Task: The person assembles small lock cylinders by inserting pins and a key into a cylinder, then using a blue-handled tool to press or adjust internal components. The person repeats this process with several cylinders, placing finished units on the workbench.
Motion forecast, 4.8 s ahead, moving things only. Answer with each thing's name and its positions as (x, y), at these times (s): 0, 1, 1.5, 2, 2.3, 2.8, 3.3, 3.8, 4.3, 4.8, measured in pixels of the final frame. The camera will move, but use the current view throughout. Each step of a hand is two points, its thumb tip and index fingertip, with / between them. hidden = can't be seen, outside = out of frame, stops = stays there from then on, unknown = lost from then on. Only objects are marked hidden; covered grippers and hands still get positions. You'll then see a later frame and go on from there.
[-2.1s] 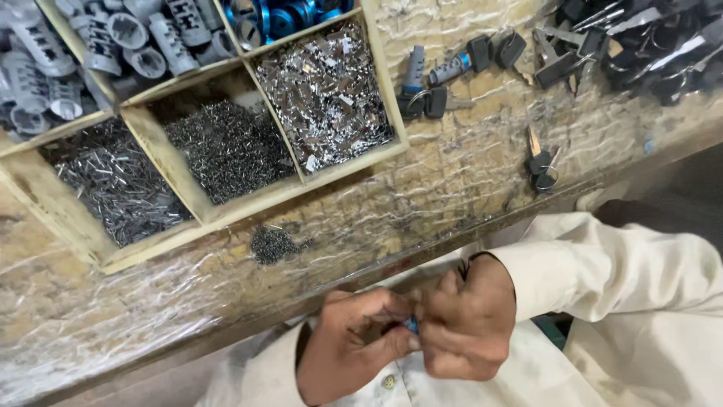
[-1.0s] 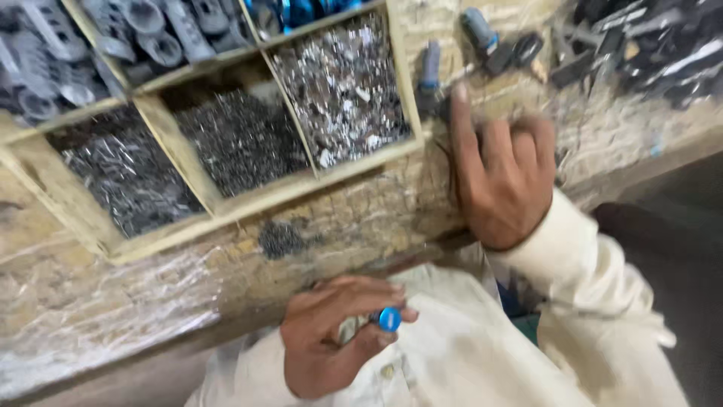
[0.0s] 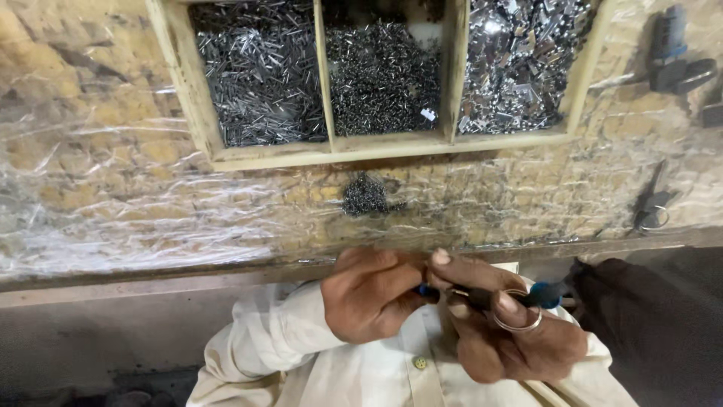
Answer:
blue-capped lock cylinder: (425, 292) (455, 306) hidden hidden hidden hidden hidden hidden hidden hidden
blue-capped lock cylinder with black keys: (529, 297) (547, 301) (522, 276) hidden hidden hidden hidden hidden hidden hidden
small metal lock wafers: hidden hidden hidden hidden hidden hidden (498, 217) (452, 308) (429, 317) (413, 296)
left hand: (433, 292)/(423, 268) (455, 293)/(459, 274) (447, 300)/(454, 283) (445, 334)/(405, 238) (441, 319)/(419, 244) (443, 341)/(438, 283) (445, 304)/(441, 270) (436, 308)/(437, 297) (412, 321)/(412, 311) (397, 296)/(396, 284)
right hand: (509, 299)/(464, 268) (522, 318)/(480, 269) (494, 316)/(485, 304) (652, 124)/(687, 53) (541, 143)/(531, 116) (498, 249)/(500, 254) (529, 232)/(534, 221) (485, 285)/(478, 252) (462, 243)/(453, 223) (483, 271)/(480, 259)

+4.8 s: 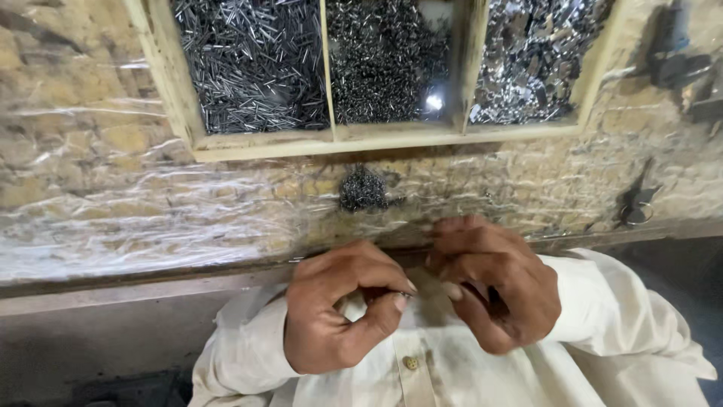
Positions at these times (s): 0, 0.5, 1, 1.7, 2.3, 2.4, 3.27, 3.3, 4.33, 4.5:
small metal lock wafers: (406, 295) (408, 297) (405, 319) (429, 294) (447, 276) (446, 279) hidden hidden (367, 296) (400, 263)
left hand: (389, 295)/(388, 283) (392, 292)/(393, 283) (397, 301)/(407, 297) (395, 285)/(400, 281) (434, 278)/(432, 272) (437, 279)/(434, 271) (374, 270)/(375, 262) (375, 270)/(374, 262) (366, 291)/(374, 284) (391, 270)/(396, 263)
right hand: (475, 266)/(473, 255) (445, 237)/(440, 211) (483, 218)/(489, 204) (474, 286)/(468, 272) (477, 271)/(474, 271) (472, 271)/(471, 271) (361, 187)/(342, 150) (356, 178)/(341, 144) (487, 255)/(489, 257) (453, 284)/(463, 277)

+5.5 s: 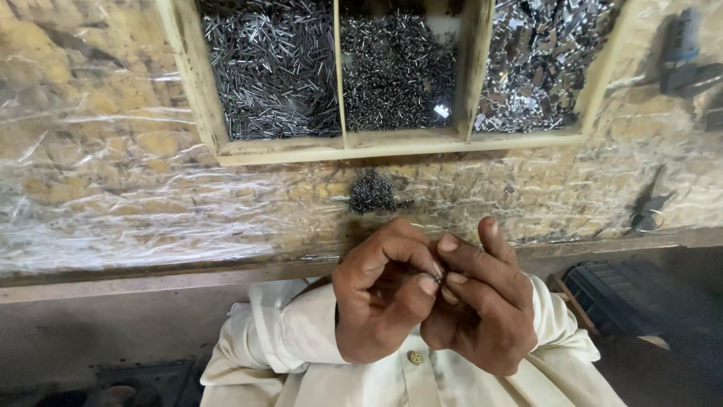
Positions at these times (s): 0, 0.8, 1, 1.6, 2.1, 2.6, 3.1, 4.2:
small metal lock wafers: (438, 277) (438, 285) (439, 282) (419, 265) hidden hidden hidden hidden
gray slotted lock cylinder body: hidden hidden hidden hidden (422, 267) (453, 283) (442, 293) (303, 269)
left hand: (429, 281)/(429, 271) (427, 283)/(432, 273) (425, 282)/(426, 274) (405, 266)/(411, 260) (396, 301)/(402, 296) (428, 289)/(423, 285) (424, 298)/(412, 289) (312, 253)/(306, 248)
right hand: (456, 286)/(469, 279) (458, 281)/(466, 286) (456, 279)/(462, 273) outside (433, 286)/(425, 266) (466, 283)/(462, 259) (467, 276)/(464, 268) (534, 191)/(575, 136)

